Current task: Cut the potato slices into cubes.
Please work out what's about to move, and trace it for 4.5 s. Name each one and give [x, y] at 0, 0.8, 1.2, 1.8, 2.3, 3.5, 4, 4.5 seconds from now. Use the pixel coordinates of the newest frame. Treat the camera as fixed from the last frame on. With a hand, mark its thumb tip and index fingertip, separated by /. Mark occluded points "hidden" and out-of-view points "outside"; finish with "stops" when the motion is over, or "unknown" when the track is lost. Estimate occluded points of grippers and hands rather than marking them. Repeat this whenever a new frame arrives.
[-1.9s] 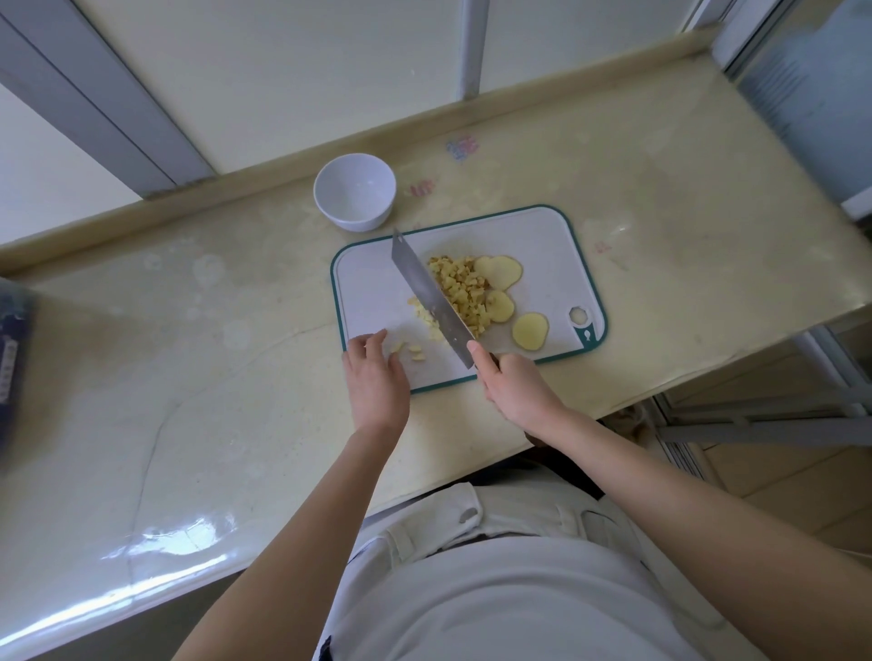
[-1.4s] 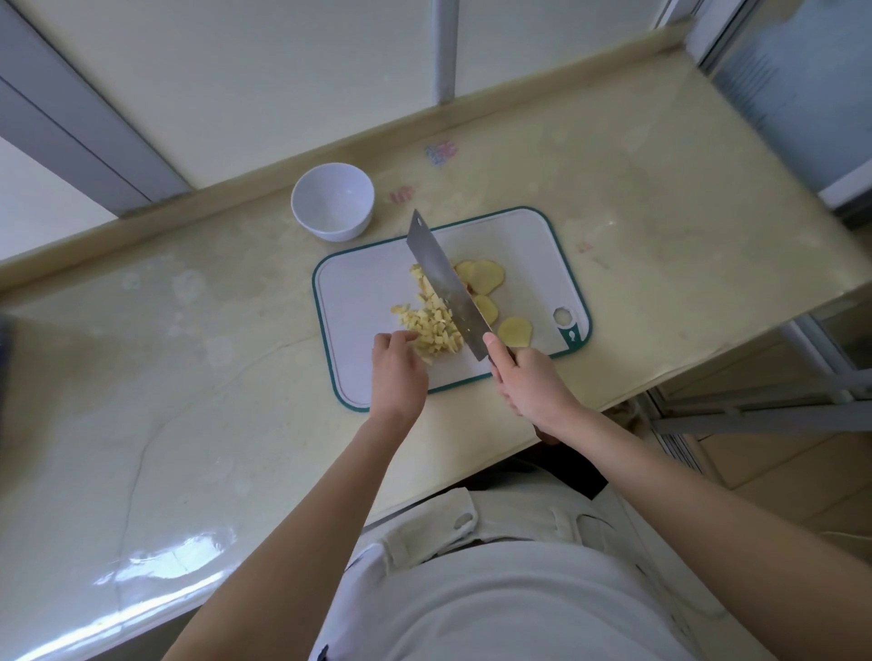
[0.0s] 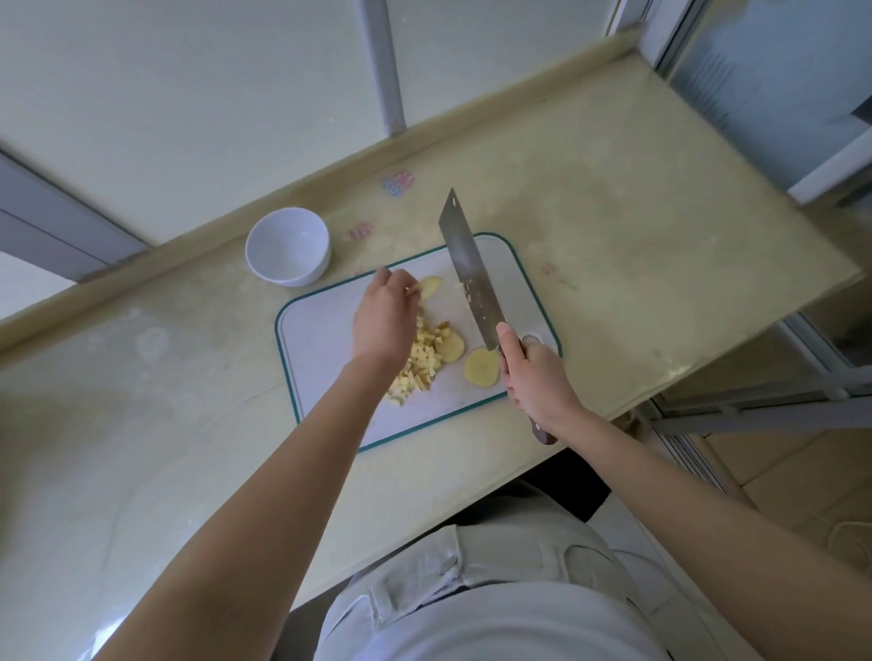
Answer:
steel cleaver with wooden handle: [474, 278] [447, 297] [490, 290] [497, 294] [494, 296] [416, 306] [407, 313] [398, 322]
stack of potato slices: [426, 288] [362, 380] [347, 384] [347, 384] [347, 384] [356, 387] [347, 388] [362, 387]
round potato slice: [481, 367] [481, 367] [481, 367] [481, 367] [492, 380] [362, 390] [365, 400] hidden
left hand: [405, 290]/[405, 289] [375, 378]/[371, 357] [442, 349]/[472, 314] [463, 336]/[458, 328] [500, 387]/[492, 352] [362, 376]/[343, 356] [312, 393]/[318, 372] [352, 384]/[354, 360]
right hand: [496, 323]/[507, 368] [476, 343]/[487, 390] [509, 339]/[519, 389] [514, 341]/[520, 388] [514, 344]/[518, 394] [446, 356]/[460, 403] [436, 364]/[450, 409] [428, 369]/[446, 417]

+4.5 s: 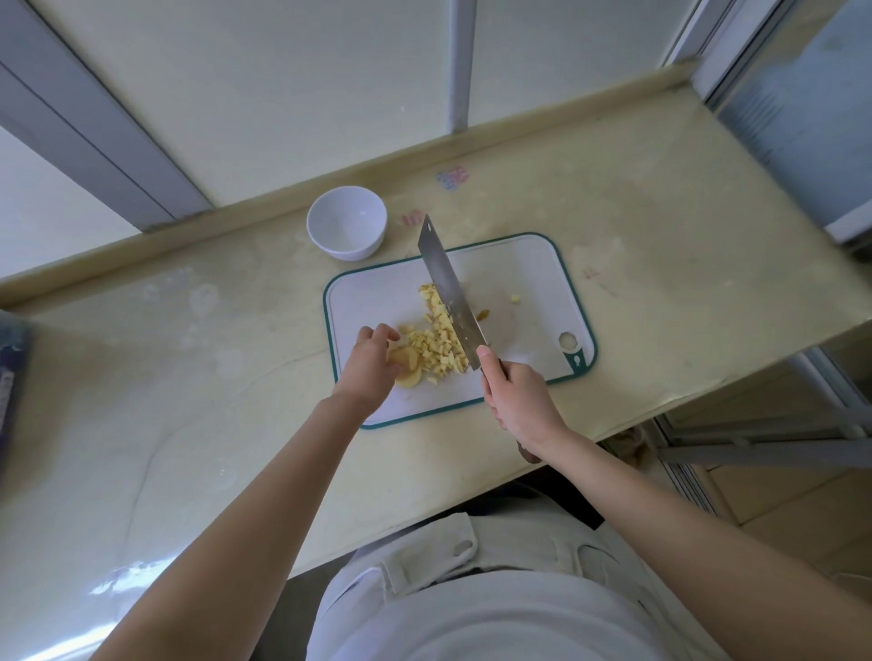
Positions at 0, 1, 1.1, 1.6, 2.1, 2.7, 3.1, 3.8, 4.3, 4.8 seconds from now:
steel cleaver with wooden handle: [454, 298] [448, 298] [445, 297] [439, 299] [416, 324] [391, 342] [369, 358] [433, 321] [408, 345] [405, 347]
pile of diced potato: [440, 337] [440, 337] [440, 337] [440, 337] [448, 328] [442, 333] [442, 333] [459, 321] [452, 326] [452, 326]
stack of potato slices: [403, 361] [384, 352] [387, 349] [392, 356] [383, 367] [335, 347] [319, 339] [391, 364] [394, 372] [396, 376]
left hand: [394, 358]/[397, 335] [385, 350]/[370, 328] [398, 354]/[373, 327] [399, 359]/[378, 338] [397, 383]/[369, 348] [326, 344]/[314, 334] [317, 342]/[308, 331] [392, 359]/[382, 344] [403, 385]/[378, 360] [395, 383]/[382, 362]
right hand: [477, 346]/[488, 394] [472, 346]/[484, 394] [471, 346]/[482, 394] [466, 348]/[478, 395] [441, 365]/[457, 410] [416, 379]/[433, 426] [399, 389]/[419, 435] [458, 350]/[474, 400] [435, 379]/[457, 429] [432, 386]/[459, 433]

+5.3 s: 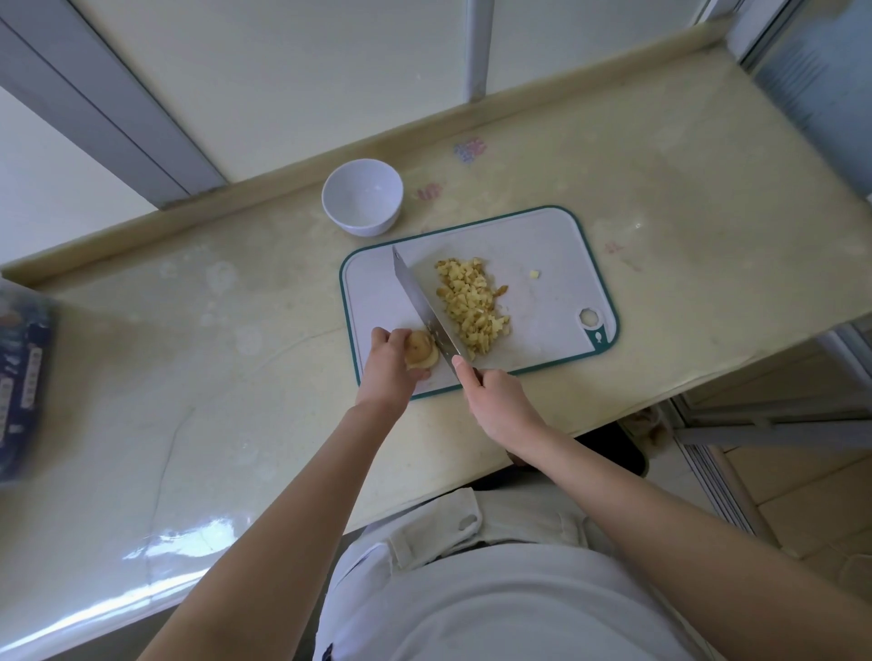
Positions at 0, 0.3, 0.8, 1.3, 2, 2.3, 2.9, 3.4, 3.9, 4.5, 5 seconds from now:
left hand: [426, 368]/[413, 332] [440, 361]/[415, 324] [420, 341]/[407, 329] stops
right hand: [454, 355]/[478, 406] [461, 349]/[485, 400] [462, 346]/[486, 396] [456, 342]/[481, 387] [456, 344]/[481, 386] [448, 335]/[479, 382] [459, 358]/[485, 399] [468, 346]/[498, 392] [464, 332]/[495, 383] [464, 355]/[494, 405] [448, 345]/[468, 381]

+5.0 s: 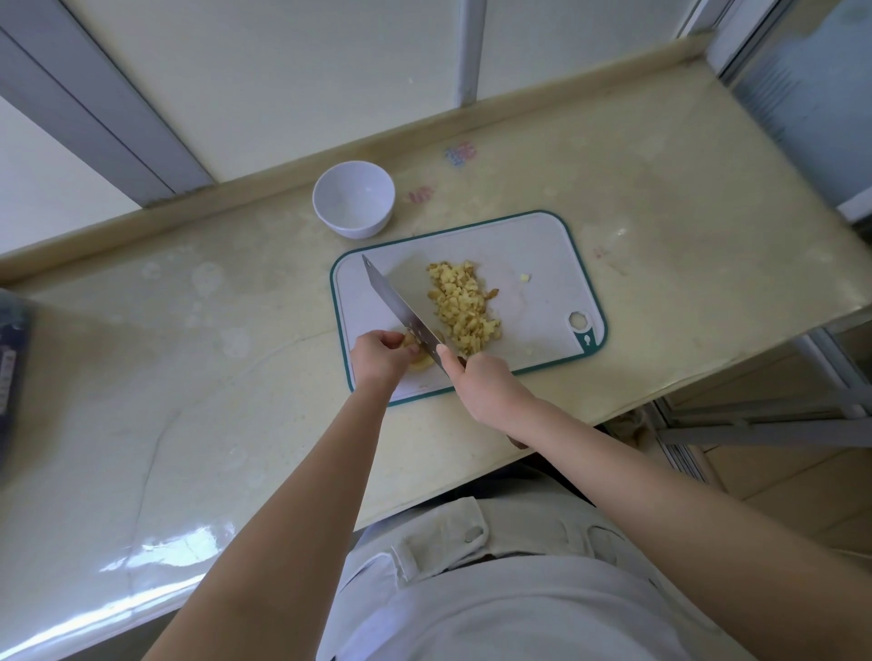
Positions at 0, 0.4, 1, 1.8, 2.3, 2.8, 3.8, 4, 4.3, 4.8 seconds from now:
steel cleaver with wooden handle: [407, 318] [420, 328] [418, 332] [423, 322] [425, 327] [418, 332] [418, 339] [414, 336] [422, 334] [420, 324]
right hand: [441, 347]/[462, 384] [453, 361]/[481, 404] [449, 369]/[470, 413] [457, 346]/[482, 391] [459, 354]/[489, 405] [453, 360]/[477, 407] [453, 374]/[476, 409] [449, 373]/[476, 413] [456, 362]/[479, 398] [455, 353]/[486, 403]

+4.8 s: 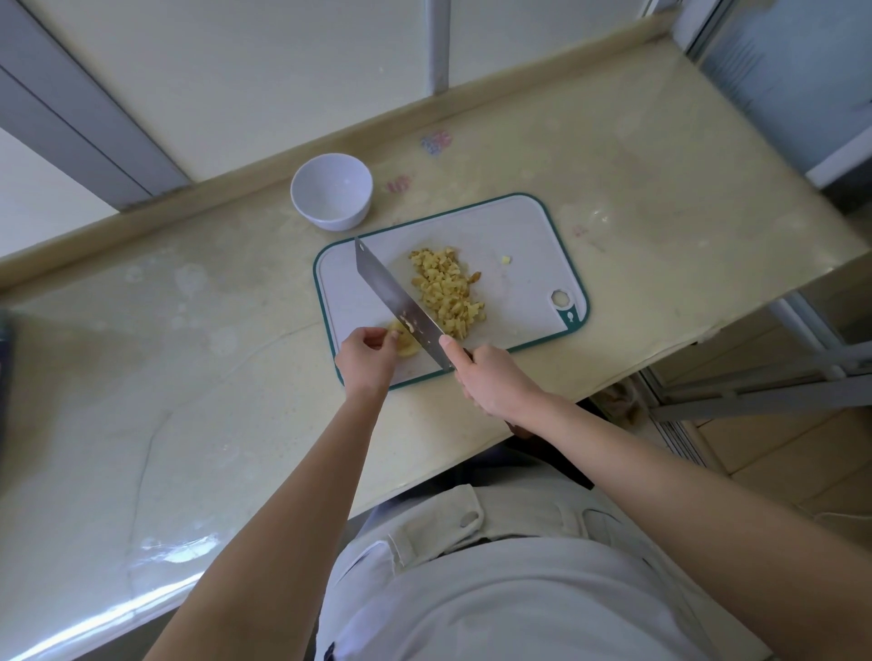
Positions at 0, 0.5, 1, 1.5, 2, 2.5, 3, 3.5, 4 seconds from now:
steel cleaver with wooden handle: [403, 308] [399, 318] [391, 316] [390, 317] [392, 321] [381, 308] [386, 315] [384, 304] [389, 315]
right hand: [439, 335]/[472, 381] [434, 343]/[468, 387] [428, 344]/[456, 385] [426, 346]/[452, 386] [426, 347]/[454, 389] [417, 337]/[442, 375] [435, 374]/[449, 363] [419, 325]/[450, 374] [423, 343]/[459, 391]

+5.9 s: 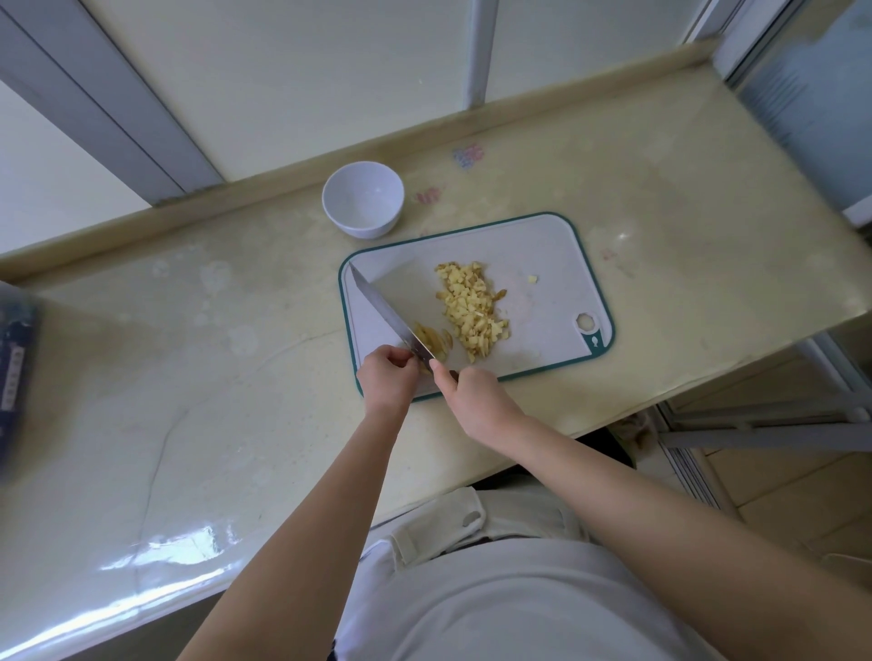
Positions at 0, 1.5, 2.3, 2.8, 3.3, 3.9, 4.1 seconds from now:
steel cleaver with wooden handle: [396, 324] [431, 357] [424, 396] [419, 402] [431, 379] [459, 308] [463, 305]
stack of potato slices: [428, 343] [444, 342] [445, 365] [441, 365] [432, 341] stops
small bunch of potato strips: hidden hidden [442, 361] [438, 364] [429, 281] [376, 308] [386, 337]
left hand: [407, 361]/[411, 359] [362, 275]/[364, 262] [437, 371]/[455, 355] [436, 378]/[446, 361] [434, 289]/[434, 268] [384, 310]/[374, 300] [397, 332]/[378, 331]
right hand: [460, 390]/[469, 353] [475, 409]/[521, 400] [474, 420]/[515, 411] [473, 420]/[511, 410] [476, 409]/[522, 401] [490, 356]/[524, 400] [494, 355]/[514, 404]

